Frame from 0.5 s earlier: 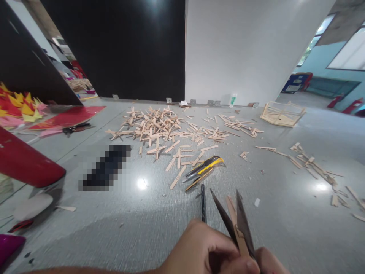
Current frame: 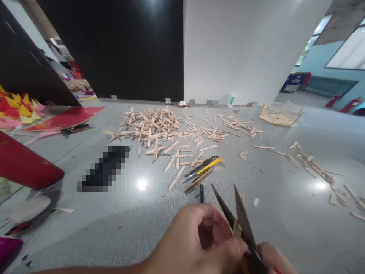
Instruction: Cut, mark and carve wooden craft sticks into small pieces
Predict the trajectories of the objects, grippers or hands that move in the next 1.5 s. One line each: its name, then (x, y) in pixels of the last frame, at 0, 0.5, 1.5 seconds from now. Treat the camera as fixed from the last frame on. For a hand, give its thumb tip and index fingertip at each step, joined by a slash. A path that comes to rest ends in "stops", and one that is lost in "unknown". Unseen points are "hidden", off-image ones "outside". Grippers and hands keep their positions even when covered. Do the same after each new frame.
scissors with red and yellow handles: hidden (269, 216) (259, 230)
wooden craft stick: (238, 225) (220, 206) (235, 235)
left hand: (254, 255)/(230, 249) (230, 221)/(228, 225) (234, 246)/(232, 273)

